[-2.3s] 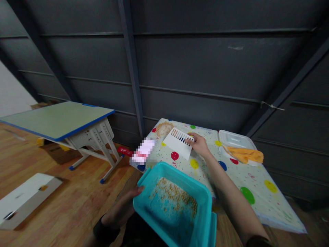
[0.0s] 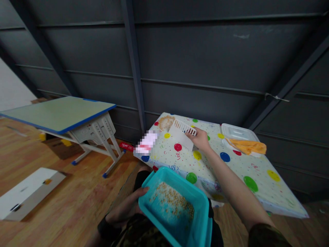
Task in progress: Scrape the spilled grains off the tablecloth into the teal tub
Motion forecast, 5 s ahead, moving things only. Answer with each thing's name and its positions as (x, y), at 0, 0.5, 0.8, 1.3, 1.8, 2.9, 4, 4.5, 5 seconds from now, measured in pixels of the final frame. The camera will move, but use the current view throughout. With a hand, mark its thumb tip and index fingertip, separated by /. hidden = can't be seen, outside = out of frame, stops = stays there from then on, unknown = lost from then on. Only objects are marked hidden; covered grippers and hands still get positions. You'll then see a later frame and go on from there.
white slotted scraper: (182, 134) (184, 132) (186, 132) (187, 131) (197, 131) (189, 132) (187, 134) (185, 136) (185, 140)
right hand: (187, 133)/(189, 134) (189, 132)/(192, 132) (191, 131)/(194, 132) (192, 131)/(194, 131) (202, 129)/(207, 126) (196, 130)/(198, 126) (194, 132)/(196, 127) (190, 132)/(192, 128) (190, 136)/(191, 131)

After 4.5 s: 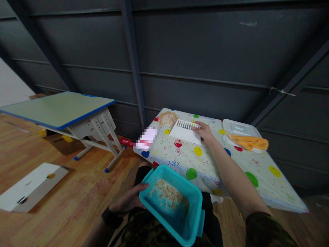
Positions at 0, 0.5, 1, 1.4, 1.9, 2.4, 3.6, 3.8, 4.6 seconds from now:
teal plastic tub: (172, 202) (171, 197) (171, 195) (170, 191) (170, 191) (170, 192) (171, 191) stops
white slotted scraper: (186, 132) (186, 136) (201, 136) (199, 143) (188, 142) (185, 134) (195, 144) (195, 147) (190, 161)
right hand: (191, 128)/(193, 124) (190, 132)/(192, 127) (206, 134)/(212, 130) (204, 142)/(210, 139) (193, 142)/(200, 139) (192, 130)/(194, 126) (204, 140)/(207, 136) (204, 142)/(205, 138) (198, 156)/(197, 150)

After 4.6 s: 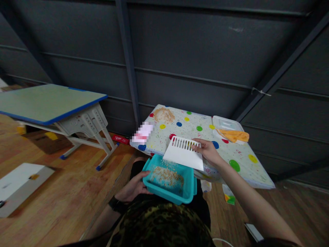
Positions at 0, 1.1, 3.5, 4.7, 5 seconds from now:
teal plastic tub: (169, 179) (164, 177) (176, 172) (186, 171) (187, 169)
white slotted scraper: (184, 152) (179, 145) (183, 115) (184, 117) (182, 115)
left hand: (150, 171)/(157, 170) (145, 171)/(153, 169) (149, 164)/(158, 152) (157, 159)/(162, 150) (158, 160)/(160, 149)
right hand: (191, 147)/(190, 143) (186, 140)/(185, 138) (190, 114)/(191, 112) (189, 118)/(190, 120) (187, 116)/(188, 119)

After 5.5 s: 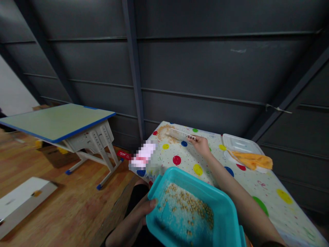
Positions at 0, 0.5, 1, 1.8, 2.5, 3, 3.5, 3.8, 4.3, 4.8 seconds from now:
teal plastic tub: (192, 211) (192, 211) (193, 214) (195, 217) (183, 231) (178, 239) (170, 231) (168, 230) stops
white slotted scraper: (181, 135) (176, 140) (178, 137) (179, 139) (195, 135) (194, 140) (190, 144) (188, 141) (186, 142) (180, 140)
left hand: (154, 198)/(163, 183) (155, 199)/(162, 180) (155, 201)/(160, 180) (155, 203)/(162, 184) (143, 214)/(159, 198) (145, 225)/(160, 217) (145, 219)/(158, 221) (142, 217)/(154, 212) (143, 216)/(155, 208) (143, 216)/(154, 206)
right hand: (188, 138)/(187, 139) (184, 142)/(181, 140) (185, 141)/(183, 141) (185, 138)/(186, 139) (200, 134)/(201, 135) (200, 140)/(204, 136) (196, 142)/(197, 136) (195, 139)/(197, 134) (191, 139)/(193, 133) (186, 138)/(187, 132)

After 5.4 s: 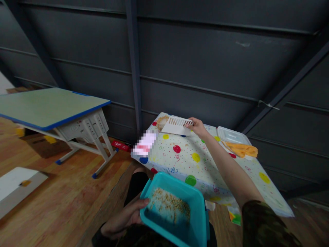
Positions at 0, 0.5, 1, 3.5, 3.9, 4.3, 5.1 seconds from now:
white slotted scraper: (177, 126) (179, 135) (181, 135) (182, 145) (183, 148) (195, 142) (195, 149)
right hand: (185, 125)/(187, 124) (187, 135)/(186, 134) (193, 135)/(191, 134) (189, 145)/(189, 142) (190, 149)/(190, 148) (203, 145)/(204, 142) (205, 149)/(202, 142)

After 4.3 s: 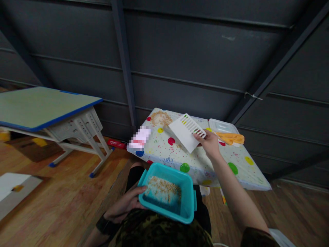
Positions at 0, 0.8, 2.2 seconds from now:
teal plastic tub: (167, 192) (169, 189) (171, 184)
white slotted scraper: (187, 132) (189, 140) (192, 148)
right hand: (195, 134)/(196, 132) (197, 139)/(195, 133) (202, 148)/(199, 139)

